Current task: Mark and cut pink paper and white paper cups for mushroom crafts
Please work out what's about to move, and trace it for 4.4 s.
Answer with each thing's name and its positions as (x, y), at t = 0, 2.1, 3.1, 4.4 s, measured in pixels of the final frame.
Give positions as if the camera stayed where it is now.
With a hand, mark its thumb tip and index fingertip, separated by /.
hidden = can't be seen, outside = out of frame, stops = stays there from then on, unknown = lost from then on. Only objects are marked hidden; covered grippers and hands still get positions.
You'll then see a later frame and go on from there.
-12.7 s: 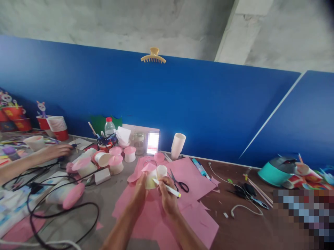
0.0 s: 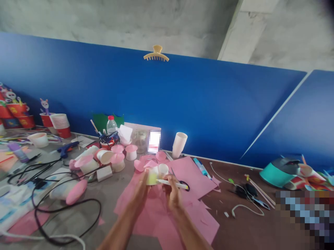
yellow-colored paper cup mushroom with pink cap: (152, 174) hidden (113, 179) (113, 179)
white marker with yellow end: (172, 183) (174, 188) (178, 181) (175, 183)

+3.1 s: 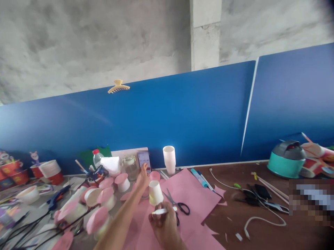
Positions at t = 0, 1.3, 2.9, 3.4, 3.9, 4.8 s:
white marker with yellow end: (163, 210) (162, 211) (159, 211) (156, 218) (149, 220) (149, 220)
short white paper cup: (155, 192) (155, 193) (146, 225) (138, 221) stops
left hand: (147, 174)/(147, 163) (162, 196)/(157, 183) (150, 232)/(143, 207) (142, 223)/(141, 211) (143, 224)/(140, 209) unknown
right hand: (163, 200)/(163, 213) (163, 200)/(165, 211) (153, 203)/(155, 199) (156, 211)/(156, 199) (162, 220)/(156, 199) (164, 213)/(165, 196)

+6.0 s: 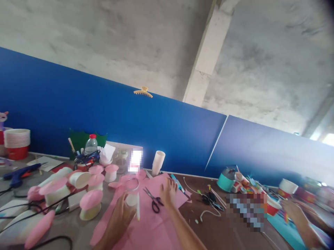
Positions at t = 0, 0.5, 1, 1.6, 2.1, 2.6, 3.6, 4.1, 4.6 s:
blue glue stick: (177, 183) (170, 185) (161, 188) (139, 215) (133, 211) (143, 203) (155, 195) (157, 192) (156, 194)
blue glue stick cap: (173, 176) (173, 178) (158, 177) (127, 208) (119, 203) (112, 202) hidden hidden hidden
pink paper mushroom cap: (115, 185) (115, 185) (115, 185) (115, 185) (115, 185) (115, 185) (115, 185) (115, 184) (117, 193)
left hand: (133, 206)/(129, 195) (133, 210)/(128, 196) (127, 204)/(124, 194) (129, 206)/(131, 203) (120, 199)/(120, 200) (106, 192)/(110, 198) (118, 200)/(119, 194) (122, 188)/(122, 188) (119, 189)/(116, 186)
right hand: (165, 185)/(165, 178) (178, 182)/(176, 177) (160, 183)/(159, 183) (139, 220)/(137, 208) (141, 216)/(135, 211) (149, 207)/(147, 202) (156, 204)/(156, 202) (159, 201)/(158, 199) (162, 195)/(160, 197)

